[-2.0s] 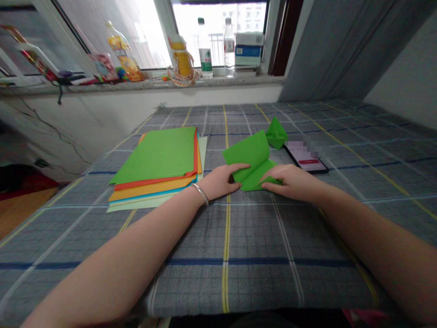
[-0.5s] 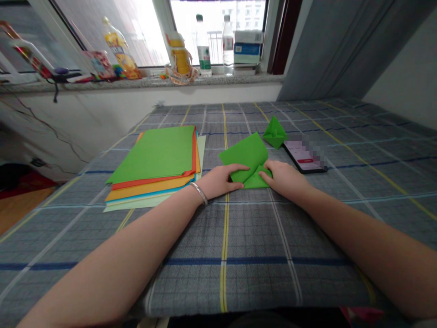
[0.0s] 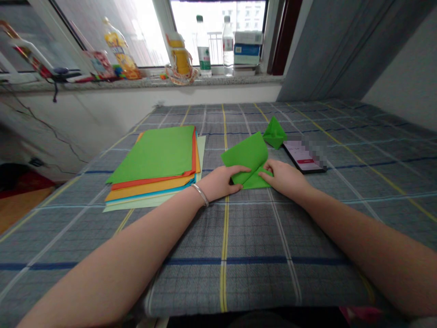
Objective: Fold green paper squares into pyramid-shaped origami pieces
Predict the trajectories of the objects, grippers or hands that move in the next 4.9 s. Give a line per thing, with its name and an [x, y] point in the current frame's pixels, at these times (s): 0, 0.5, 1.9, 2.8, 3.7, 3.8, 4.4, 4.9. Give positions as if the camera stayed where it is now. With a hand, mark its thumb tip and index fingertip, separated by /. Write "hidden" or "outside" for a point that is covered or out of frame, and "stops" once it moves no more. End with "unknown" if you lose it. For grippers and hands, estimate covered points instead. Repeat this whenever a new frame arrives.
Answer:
green origami paper sheet: [249, 161] [248, 164] [249, 166] [249, 166] [250, 168] [250, 168] [252, 170] [253, 170]
left hand: [241, 187]/[249, 172] [239, 176]/[236, 160] [248, 186]/[249, 179] [249, 186]/[251, 177] [248, 190]/[250, 178] [247, 190]/[250, 177] [243, 190]/[250, 176] [242, 190]/[251, 171]
right hand: [260, 173]/[265, 174] [260, 173]/[263, 173] [254, 180]/[260, 173] [254, 180]/[260, 173] [253, 187]/[259, 173] [255, 188]/[259, 172] [270, 188]/[277, 177] [274, 189]/[287, 180]

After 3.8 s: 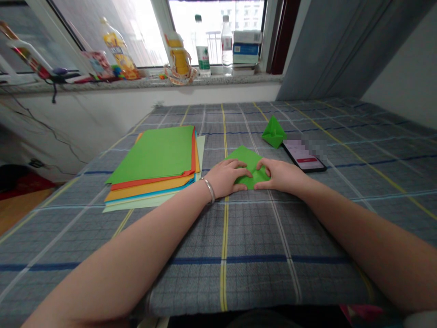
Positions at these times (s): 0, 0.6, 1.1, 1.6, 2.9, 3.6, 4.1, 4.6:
green origami paper sheet: [249, 167] [251, 169] [253, 169] [254, 169] [250, 161] [247, 157] stops
left hand: [246, 189]/[250, 176] [242, 190]/[249, 176] [241, 190]/[251, 170] [242, 189]/[251, 182] [255, 180]/[251, 179] [236, 164]/[235, 167] [233, 163]/[233, 165] [239, 169]/[241, 169]
right hand: [254, 187]/[259, 171] [269, 187]/[276, 176] [274, 188]/[287, 179] [287, 189]/[291, 184] [258, 179]/[258, 181] [275, 171]/[275, 173] [277, 168]/[280, 164] [264, 167]/[264, 169]

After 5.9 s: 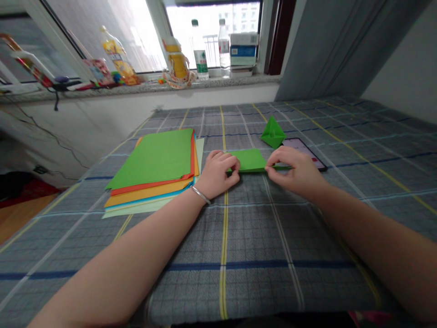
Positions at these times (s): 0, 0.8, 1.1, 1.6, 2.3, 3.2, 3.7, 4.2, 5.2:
green origami paper sheet: [249, 160] [251, 160] [250, 162] [249, 161] [238, 138] [249, 164] [252, 177] stops
left hand: [235, 172]/[235, 173] [226, 165]/[226, 165] [222, 160]/[222, 160] [242, 172]/[246, 169] [226, 152]/[231, 148] [229, 161]/[226, 147] [229, 178]/[227, 151] [247, 188]/[247, 177] [249, 199]/[247, 173]
right hand: [270, 168]/[269, 172] [280, 160]/[281, 163] [279, 160]/[280, 163] [273, 172]/[273, 175] [261, 173]/[274, 135] [269, 171]/[267, 165] [270, 178]/[271, 173] [268, 178]/[271, 172] [267, 181]/[269, 170]

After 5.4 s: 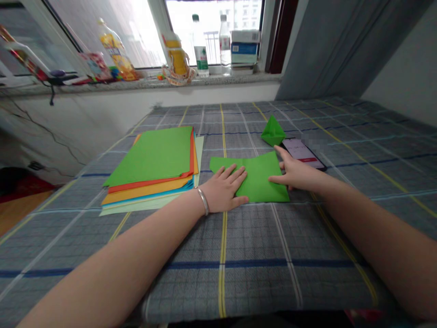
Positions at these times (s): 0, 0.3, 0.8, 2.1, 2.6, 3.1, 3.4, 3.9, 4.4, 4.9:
left hand: [248, 199]/[246, 173] [246, 190]/[247, 171] [245, 188]/[247, 170] [243, 197]/[249, 172] [246, 192]/[247, 172] [247, 201]/[246, 171] [248, 200]/[245, 172] [247, 199]/[250, 175] [249, 197]/[249, 175] [247, 204]/[250, 175]
right hand: [268, 179]/[273, 149] [282, 176]/[267, 170] [279, 183]/[269, 182] [259, 180]/[263, 181] [256, 180]/[261, 179] [256, 180]/[261, 178] [257, 180]/[260, 174] [256, 181]/[253, 177] [253, 187]/[255, 177] [251, 193]/[255, 177]

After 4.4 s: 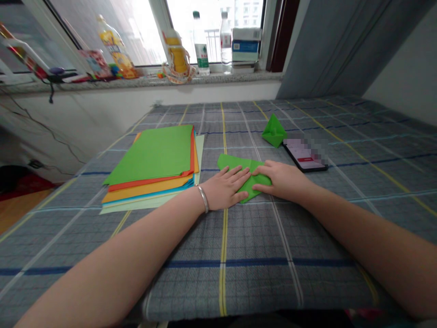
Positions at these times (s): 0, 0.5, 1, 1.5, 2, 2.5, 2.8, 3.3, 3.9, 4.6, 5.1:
green origami paper sheet: [251, 179] [251, 179] [252, 179] [253, 179] [254, 176] [256, 176] [256, 176] [256, 175] [253, 173] [253, 165] [254, 167]
left hand: [250, 196]/[250, 174] [248, 203]/[251, 174] [251, 197]/[250, 173] [253, 199]/[251, 174] [252, 200]/[250, 175] [251, 200]/[250, 175] [251, 200]/[250, 175] [250, 200]/[250, 174] [251, 201]/[247, 188] [257, 181]/[249, 180] [252, 176]/[252, 178]
right hand: [254, 186]/[255, 176] [251, 192]/[256, 176] [251, 190]/[256, 175] [251, 192]/[254, 172] [262, 188]/[262, 158] [275, 179]/[274, 150] [279, 178]/[280, 148] [277, 178]/[263, 156] [265, 184]/[262, 185] [258, 179]/[258, 182] [261, 179]/[263, 181]

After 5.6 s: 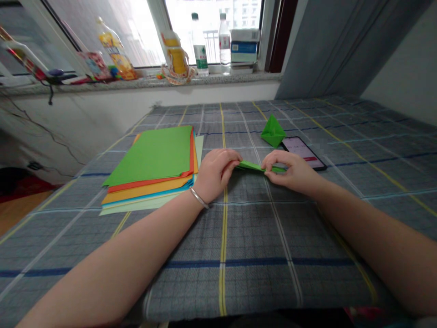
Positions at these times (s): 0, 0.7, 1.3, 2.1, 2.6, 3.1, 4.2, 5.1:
green origami paper sheet: [249, 167] [245, 159] [251, 164] [254, 164] [253, 158] [252, 177] [255, 185] [256, 183]
left hand: [239, 161]/[241, 163] [218, 144]/[221, 148] [248, 171]/[243, 173] [234, 164]/[233, 167] [225, 156]/[229, 145] unknown
right hand: [267, 173]/[269, 175] [277, 165]/[279, 165] [258, 177]/[259, 166] [264, 167]/[265, 168] [274, 153]/[273, 147] [269, 167]/[265, 163] [269, 174]/[264, 173] [268, 203]/[260, 190]

